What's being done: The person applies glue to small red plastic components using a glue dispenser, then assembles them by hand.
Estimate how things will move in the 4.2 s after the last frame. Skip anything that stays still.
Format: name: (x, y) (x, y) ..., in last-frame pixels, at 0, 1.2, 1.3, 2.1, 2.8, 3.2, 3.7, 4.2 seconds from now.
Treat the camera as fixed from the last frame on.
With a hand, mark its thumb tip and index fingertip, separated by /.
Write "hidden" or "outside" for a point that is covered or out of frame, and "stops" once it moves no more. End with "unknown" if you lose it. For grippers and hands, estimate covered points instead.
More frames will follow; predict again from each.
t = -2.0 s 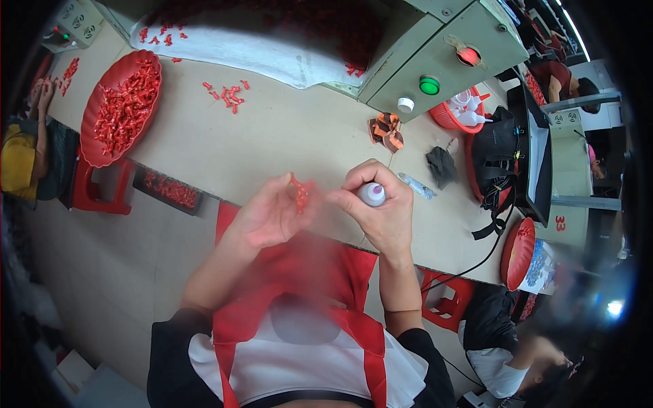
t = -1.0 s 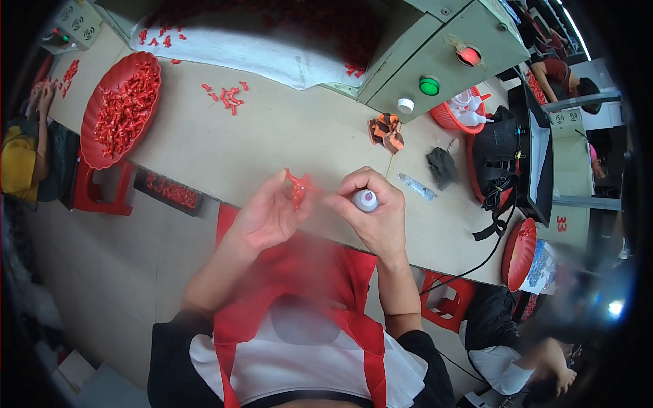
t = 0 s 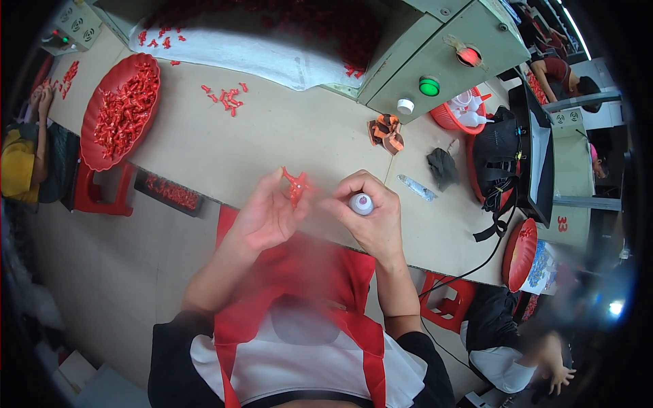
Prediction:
white glue bottle with purple needle tip: hidden (362, 215) (358, 218) (357, 213) (353, 202) (332, 187) (349, 196) (356, 196)
small red plastic figure: (297, 186) (297, 190) (298, 192) (300, 189) (294, 182) (260, 157) hidden hidden
left hand: (277, 169)/(305, 179) (302, 205)/(298, 180) (300, 205)/(297, 180) (300, 203)/(299, 178) (295, 196)/(290, 172) (258, 166)/(255, 145) (141, 101)/(133, 88) (145, 44)/(144, 41)

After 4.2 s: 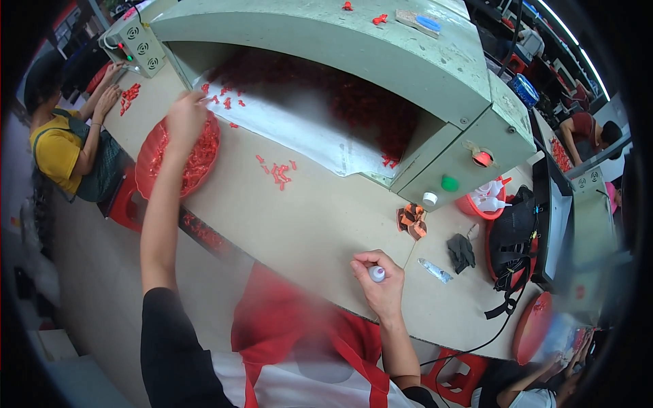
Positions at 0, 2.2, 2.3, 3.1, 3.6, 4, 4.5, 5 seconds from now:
white glue bottle with purple needle tip: (377, 273) (385, 324) (384, 324) (385, 321) (385, 300) (368, 141) (377, 139) (405, 259)
small red plastic figure: hidden (338, 264) (337, 264) (338, 264) (327, 251) (284, 230) (294, 241) (336, 248)
left hand: (206, 99)/(204, 96) (327, 262)/(341, 245) (328, 262)/(341, 245) (328, 263)/(344, 249) (316, 251)/(329, 234) (275, 232)/(285, 216) (279, 240)/(289, 226) (325, 248)/(337, 232)
right hand: (355, 264)/(358, 258) (364, 313)/(379, 302) (364, 313)/(379, 301) (363, 310)/(378, 299) (371, 293)/(381, 279) (363, 153)/(369, 140) (375, 144)/(381, 137) (373, 255)/(366, 244)

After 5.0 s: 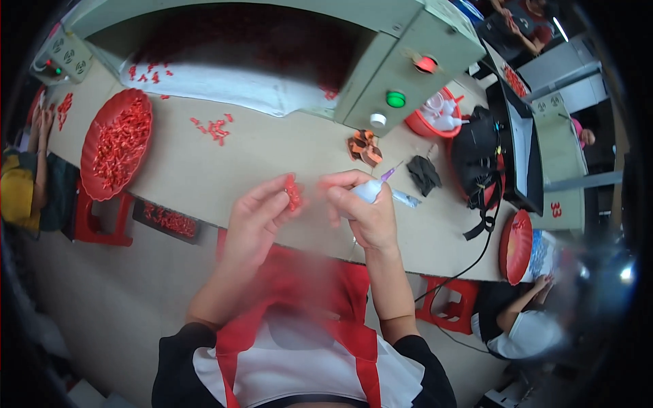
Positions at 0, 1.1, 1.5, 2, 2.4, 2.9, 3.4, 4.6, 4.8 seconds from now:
white glue bottle with purple needle tip: (368, 191) (364, 237) (368, 235) (361, 219) (365, 165) (399, 142) (384, 142) stops
small red plastic figure: (293, 194) (316, 209) (314, 214) (307, 210) (319, 168) (357, 140) (361, 146) (356, 146) (353, 144)
tiny red plastic limb piece: (323, 186) (326, 215) (325, 219) (319, 210) hidden hidden hidden hidden hidden
left hand: (281, 196)/(290, 177) (308, 220)/(314, 202) (308, 224)/(310, 210) (303, 216)/(303, 205) (316, 173)/(318, 161) (356, 138)/(359, 129) (359, 146)/(363, 136) (355, 144)/(357, 135) (353, 144)/(353, 136)
right hand: (332, 192)/(324, 183) (334, 226)/(338, 221) (334, 227)/(338, 221) (328, 217)/(331, 211) (347, 175)/(349, 171) (385, 151)/(387, 147) (375, 153)/(376, 150) stops

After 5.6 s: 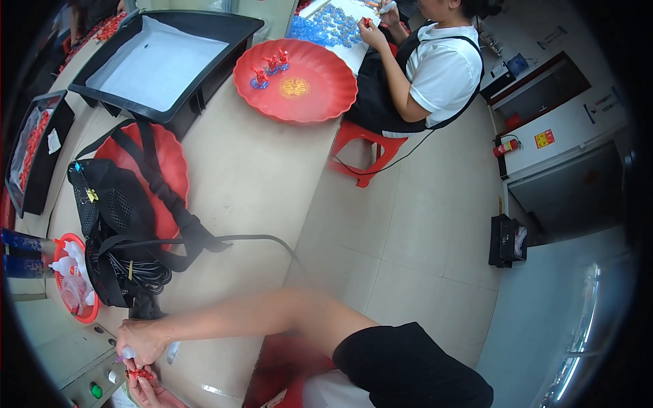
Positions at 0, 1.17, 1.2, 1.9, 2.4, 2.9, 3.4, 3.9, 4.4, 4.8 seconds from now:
white glue bottle with purple needle tip: (129, 353) (132, 354) (133, 354) (138, 351) (138, 352) (138, 353) (146, 360) (152, 366) stops
small red plastic figure: (140, 374) (144, 375) (145, 374) (147, 375) (148, 376) (147, 378) (152, 386) (162, 389) stops
left hand: (140, 378)/(132, 368) (143, 380)/(134, 370) (142, 380)/(134, 370) (145, 380)/(138, 372) (146, 381)/(140, 373) (146, 383)/(139, 375) (152, 391)/(145, 384) (162, 393)/(155, 385) stops
right hand: (141, 363)/(139, 366) (145, 368)/(142, 369) (145, 368)/(143, 369) (147, 367)/(144, 368) (148, 367)/(144, 368) (149, 371)/(146, 370) (155, 381)/(152, 378) (163, 380)/(159, 381) (166, 382)/(161, 382) (163, 385)/(157, 386)

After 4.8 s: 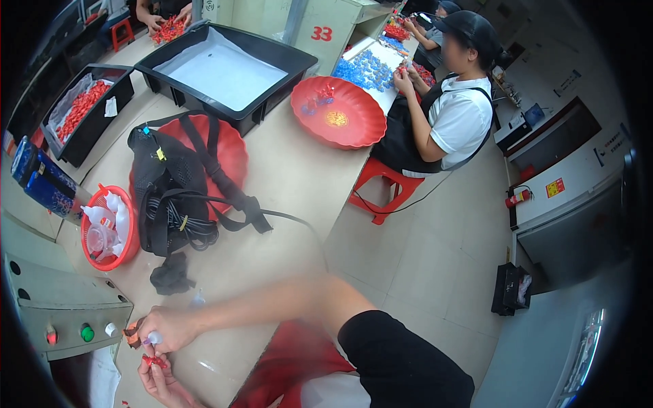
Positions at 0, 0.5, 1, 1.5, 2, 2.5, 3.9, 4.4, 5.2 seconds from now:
white glue bottle with purple needle tip: (154, 338) (155, 340) (162, 337) (181, 357) (164, 370) (190, 373) outside (216, 324) (223, 335)
small red plastic figure: (154, 361) (155, 363) (156, 357) (178, 382) outside outside (170, 393) (176, 387) (178, 386)
left hand: (153, 365)/(146, 353) (155, 368)/(146, 357) (157, 363)/(149, 354) (184, 396)/(171, 374) outside/(155, 405) outside (180, 402)/(160, 386) (186, 388)/(170, 383) (189, 389)/(171, 384)
right hand: (160, 354)/(154, 353) (161, 355)/(156, 354) (161, 351)/(155, 349) (186, 375)/(179, 374) (172, 380)/(151, 358) (192, 385)/(178, 358) outside (214, 332)/(202, 316) (220, 344)/(206, 327)

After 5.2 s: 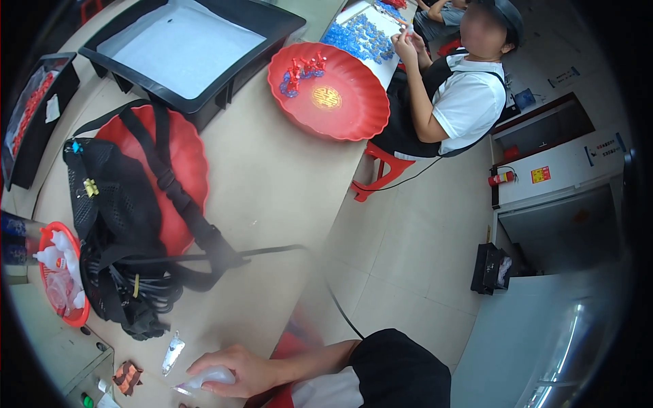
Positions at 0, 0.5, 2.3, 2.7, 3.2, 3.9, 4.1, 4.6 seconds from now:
white glue bottle with purple needle tip: (212, 377) (203, 373) outside outside outside outside outside outside
right hand: (211, 387)/(193, 372) (200, 380)/(187, 368) outside outside outside outside outside outside

